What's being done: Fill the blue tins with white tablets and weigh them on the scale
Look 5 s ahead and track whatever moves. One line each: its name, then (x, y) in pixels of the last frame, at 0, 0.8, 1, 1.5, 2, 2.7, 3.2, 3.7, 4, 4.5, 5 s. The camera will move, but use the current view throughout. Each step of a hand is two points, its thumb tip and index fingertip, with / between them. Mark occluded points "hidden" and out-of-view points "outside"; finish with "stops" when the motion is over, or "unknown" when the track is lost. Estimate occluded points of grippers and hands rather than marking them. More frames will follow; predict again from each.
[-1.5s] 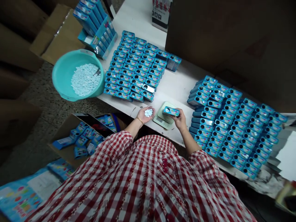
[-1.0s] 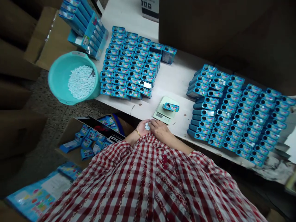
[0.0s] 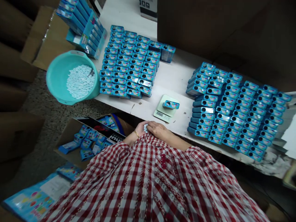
blue tin: (171, 105) (170, 105) (171, 92) (168, 55) stops
blue tin: hidden hidden hidden hidden (190, 92) (168, 107) stops
handful of white tablets: (146, 128) (145, 122) (140, 121) (132, 123) (140, 121) (142, 121) (148, 126) (153, 120) (154, 115) (144, 119) (141, 121)
left hand: (150, 122)/(150, 122) (145, 116)/(147, 116) (141, 116)/(142, 116) (131, 119)/(132, 117) (141, 116)/(142, 115) (142, 117)/(144, 116) (150, 121)/(155, 119) (155, 114)/(158, 112) (155, 110)/(158, 108) (144, 114)/(147, 111) (141, 116)/(144, 114)
right hand: (149, 129)/(148, 129) (174, 108)/(174, 102) (174, 94)/(174, 89) (182, 70)/(181, 62) (192, 95)/(189, 94) (185, 110)/(184, 108) (153, 128)/(149, 124) (157, 120)/(154, 117) (165, 110)/(163, 109) (176, 108)/(173, 107) (170, 107)/(167, 106)

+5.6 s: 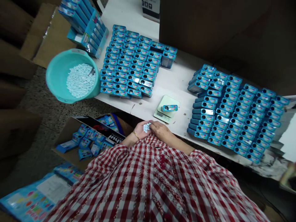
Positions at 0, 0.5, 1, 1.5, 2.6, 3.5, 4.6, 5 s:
blue tin: (169, 108) (169, 108) (169, 108) (168, 107) (167, 61) stops
blue tin: hidden hidden hidden hidden (197, 86) (169, 109) (169, 110) (160, 108)
handful of white tablets: (147, 128) (148, 126) (140, 124) (140, 123) (136, 120) (141, 124) (138, 116) (151, 109)
left hand: (149, 122)/(151, 121) (149, 120)/(152, 119) (141, 120)/(143, 118) (139, 119)/(142, 117) (135, 116)/(137, 113) (142, 120)/(144, 117) (138, 112)/(140, 109) (152, 103)/(154, 103)
right hand: (151, 128)/(149, 128) (172, 110)/(170, 107) (176, 112)/(174, 110) (172, 110)/(169, 105) (197, 88)/(196, 88) (160, 129)/(159, 128) (170, 112)/(171, 105) (167, 113)/(165, 105)

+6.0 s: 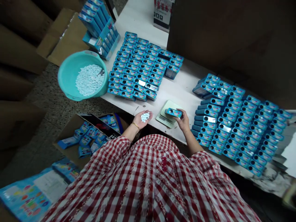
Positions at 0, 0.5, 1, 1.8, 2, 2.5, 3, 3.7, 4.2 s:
blue tin: (173, 113) (173, 112) (173, 112) (173, 86) (170, 74) stops
blue tin: hidden hidden hidden hidden hidden (201, 88) (172, 112) stops
handful of white tablets: (145, 117) (145, 132) (144, 132) (136, 125) (133, 125) (138, 124) (144, 125) (139, 129) (141, 128)
left hand: (145, 111)/(147, 111) (149, 126)/(149, 126) (148, 126)/(149, 126) (137, 120)/(138, 118) (133, 121)/(134, 118) (139, 120)/(140, 118) (145, 120)/(147, 119) (139, 124)/(141, 122) (142, 124)/(144, 122)
right hand: (175, 116)/(178, 109) (149, 132)/(148, 132) (150, 132)/(149, 132) (175, 89)/(176, 83) (174, 78)/(172, 73) (204, 90)/(201, 89) (174, 115)/(171, 116) (180, 116)/(180, 111) (177, 118)/(177, 109)

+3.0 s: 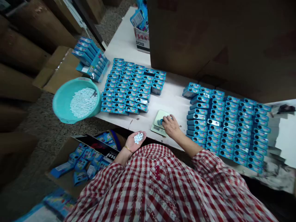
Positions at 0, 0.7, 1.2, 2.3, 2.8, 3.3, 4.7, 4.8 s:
blue tin: (163, 121) (163, 122) (163, 122) (156, 92) stops
blue tin: hidden hidden hidden (188, 91) (170, 113) (164, 122) stops
handful of white tablets: (138, 138) (134, 142) (136, 141) (130, 138) (136, 137) stops
left hand: (139, 133)/(140, 132) (134, 137)/(136, 136) (137, 137)/(138, 135) (130, 134)/(131, 130) (136, 133)/(138, 130) (135, 134)/(137, 131) stops
right hand: (165, 124)/(163, 125) (171, 124)/(170, 119) (168, 126)/(167, 118) (188, 93)/(187, 91) (173, 115)/(170, 117) (177, 122)/(175, 121) (171, 122)/(170, 121) (172, 123)/(171, 120)

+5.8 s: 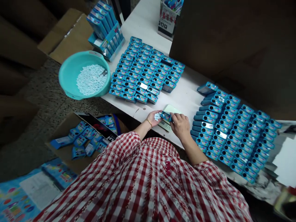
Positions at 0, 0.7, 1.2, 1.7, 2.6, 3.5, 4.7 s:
blue tin: (166, 117) (172, 116) (174, 116) (174, 116) (173, 113) (167, 91) (167, 91)
blue tin: (209, 88) (209, 88) (209, 88) (209, 88) (209, 88) (206, 89) (171, 116)
handful of white tablets: (157, 117) (159, 115) (146, 120) (147, 132) (147, 129) (144, 126) (135, 118)
left hand: (159, 111)/(161, 110) (161, 110)/(163, 110) (146, 116)/(149, 114) (150, 126)/(154, 125) (148, 124)/(150, 123) (145, 121)/(146, 120) (135, 114)/(137, 112)
right hand: (171, 121)/(170, 113) (177, 122)/(176, 114) (176, 121)/(181, 114) (152, 133)/(149, 130) (176, 116)/(176, 110) (213, 88)/(213, 84) (172, 137)/(171, 134)

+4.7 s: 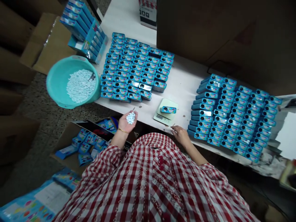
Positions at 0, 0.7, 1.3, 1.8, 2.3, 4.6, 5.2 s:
blue tin: (168, 110) (168, 110) (161, 113) (164, 114) (171, 111) (156, 94) (156, 94)
blue tin: hidden hidden hidden hidden (199, 132) (199, 132) (203, 138)
few white tablets: hidden hidden hidden hidden (149, 117) hidden (154, 122)
left hand: (130, 113)/(131, 111) (74, 89)/(82, 83) (153, 106)/(158, 106) (157, 108)/(161, 108) (148, 114)/(150, 111) (159, 114)/(161, 110) (159, 119)/(159, 117)
right hand: (172, 131)/(171, 128) (175, 121)/(178, 113) (165, 116)/(162, 109) (169, 118)/(166, 111) (172, 115)/(175, 108) (195, 125)/(193, 121) (201, 141)/(197, 138)

